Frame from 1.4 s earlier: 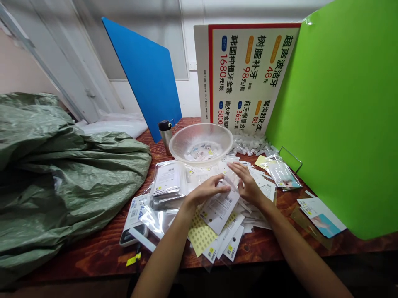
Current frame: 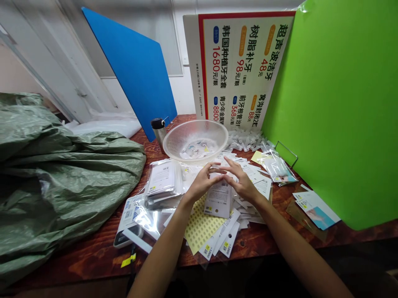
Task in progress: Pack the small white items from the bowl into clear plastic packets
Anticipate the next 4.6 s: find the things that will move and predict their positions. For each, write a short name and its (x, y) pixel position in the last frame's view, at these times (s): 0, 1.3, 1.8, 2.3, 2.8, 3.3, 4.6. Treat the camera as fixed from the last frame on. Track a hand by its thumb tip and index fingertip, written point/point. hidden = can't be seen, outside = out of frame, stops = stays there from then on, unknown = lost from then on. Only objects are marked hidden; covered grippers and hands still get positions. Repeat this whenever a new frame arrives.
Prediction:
clear plastic packet with printed card: (219, 195) (221, 170) (219, 168) (220, 171) (221, 171) (220, 173) (226, 176)
left hand: (224, 176)/(221, 164) (219, 173)/(210, 156) (221, 172)/(217, 160) (224, 175)/(222, 163) (225, 176)/(223, 164) (224, 175)/(222, 164) (218, 175)/(229, 166)
right hand: (224, 176)/(219, 170) (226, 175)/(227, 167) (230, 171)/(227, 161) (231, 174)/(227, 163) (235, 176)/(225, 166) (236, 179)/(222, 167) (231, 168)/(232, 170)

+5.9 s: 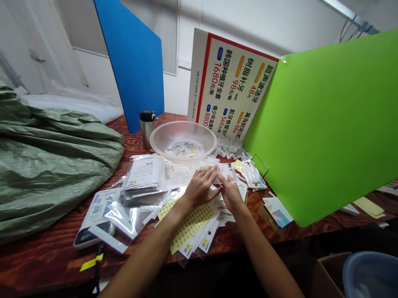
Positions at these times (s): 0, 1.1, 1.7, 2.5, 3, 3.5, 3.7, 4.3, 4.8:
clear plastic packet with printed card: (223, 175) (250, 168) (254, 175) stops
handful of small white items: hidden hidden hidden (226, 153) (221, 159) (210, 163) (207, 161) hidden hidden
small white sachet: hidden hidden hidden hidden hidden hidden hidden (171, 140) (174, 129)
left hand: (221, 186)/(221, 169) (213, 180)/(214, 171) (213, 180)/(215, 172) (213, 180)/(214, 171) (205, 167)/(208, 177) (204, 165)/(205, 160) (207, 170)/(210, 160) (210, 181)/(212, 178) (202, 171)/(206, 169)
right hand: (217, 174)/(216, 170) (250, 175)/(253, 169) (261, 172)/(262, 167) (224, 154)/(225, 156) (220, 161)/(219, 160) (215, 162)/(212, 159) (207, 160)/(203, 160) (162, 140)/(166, 141) (173, 135)/(177, 138)

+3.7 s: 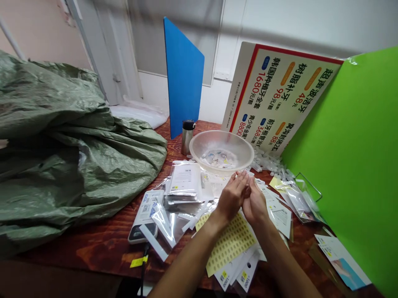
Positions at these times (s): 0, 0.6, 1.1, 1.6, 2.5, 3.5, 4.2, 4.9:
clear plastic packet with printed card: hidden hidden hidden hidden hidden (244, 198) (256, 190) (247, 214)
handful of small white items: (248, 175) hidden hidden hidden hidden (271, 188) (280, 188) (268, 190)
small white sachet: hidden (208, 148) (212, 138) hidden hidden hidden hidden hidden
left hand: (247, 186)/(251, 175) (248, 198)/(250, 195) (240, 185)/(244, 183) (255, 219)/(261, 184) (250, 206)/(263, 189) (249, 199)/(247, 199) (250, 183)/(248, 183) (257, 208)/(247, 210)
right hand: (249, 175)/(243, 173) (200, 147)/(203, 148) (210, 143)/(214, 147) (242, 195)/(245, 201) (247, 197)/(247, 189) (265, 188)/(261, 186) (269, 188)/(270, 188) (262, 183)/(261, 180)

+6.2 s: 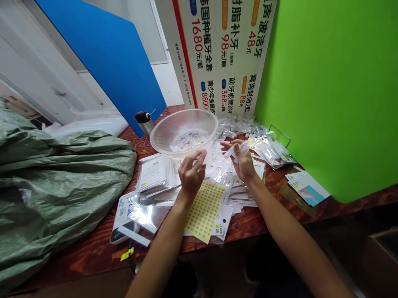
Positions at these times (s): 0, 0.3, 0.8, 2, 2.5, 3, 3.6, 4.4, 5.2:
clear plastic packet with printed card: (200, 160) (212, 162) (211, 163) (206, 162) (211, 161) (212, 162) (206, 155) (215, 179) (220, 185)
handful of small white items: (238, 149) (240, 150) (242, 149) (247, 149) (238, 150) (239, 152) (245, 148) (237, 151) (234, 152)
left hand: (205, 160)/(208, 152) (214, 166)/(220, 156) (211, 167)/(218, 163) (211, 160)/(213, 159) (212, 165)/(219, 157) (213, 166)/(220, 159) (206, 155)/(206, 156) (219, 167)/(217, 171) (223, 177)/(223, 177)
right hand: (234, 143)/(233, 144) (233, 144)/(234, 145) (236, 142)/(238, 146) (242, 140)/(242, 145) (235, 142)/(226, 147) (235, 142)/(228, 148) (245, 139)/(241, 142) (230, 144)/(231, 150) (228, 147)/(225, 152)

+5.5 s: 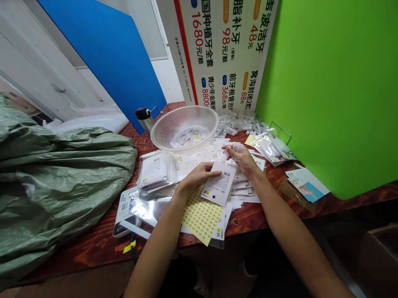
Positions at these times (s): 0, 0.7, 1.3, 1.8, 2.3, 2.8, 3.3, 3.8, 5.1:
clear plastic packet with printed card: (219, 182) (217, 183) (218, 180) (218, 183) (218, 184) (217, 176) (217, 177) (216, 177) (216, 174)
handful of small white items: (234, 149) (234, 150) (234, 149) (231, 150) (236, 149) (232, 152) (234, 148) (236, 146) (225, 151)
left hand: (224, 174)/(222, 174) (223, 174)/(225, 165) (222, 171)/(224, 162) (224, 174)/(225, 163) (223, 173)/(224, 162) (219, 165)/(221, 157) (220, 166)/(221, 157) (220, 166)/(222, 157) (218, 163)/(219, 155)
right hand: (226, 148)/(223, 148) (224, 149)/(224, 148) (225, 146)/(221, 148) (223, 148)/(227, 145) (227, 145)/(232, 151) (223, 148)/(226, 156) (227, 145)/(230, 143) (227, 146)/(232, 145) (224, 146)/(220, 152)

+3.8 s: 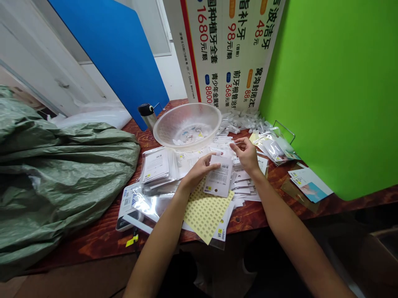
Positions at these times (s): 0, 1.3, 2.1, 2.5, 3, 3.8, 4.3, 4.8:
clear plastic packet with printed card: (218, 175) (218, 171) (212, 156) (221, 154) (220, 158) (215, 158) (280, 137) (273, 144)
handful of small white items: (239, 144) (228, 149) hidden hidden hidden hidden hidden hidden
left hand: (223, 164)/(224, 155) (221, 161)/(221, 153) (209, 149)/(203, 137) (223, 164)/(220, 142) (213, 152)/(216, 153) (211, 149)/(213, 149) (204, 146)/(212, 146) (205, 147)/(212, 148)
right hand: (230, 143)/(234, 143) (227, 144)/(222, 150) (221, 152)/(220, 149) (221, 150)/(218, 142) (228, 149)/(229, 145) (223, 153)/(225, 147) (292, 129)/(292, 128) (278, 147)/(282, 145)

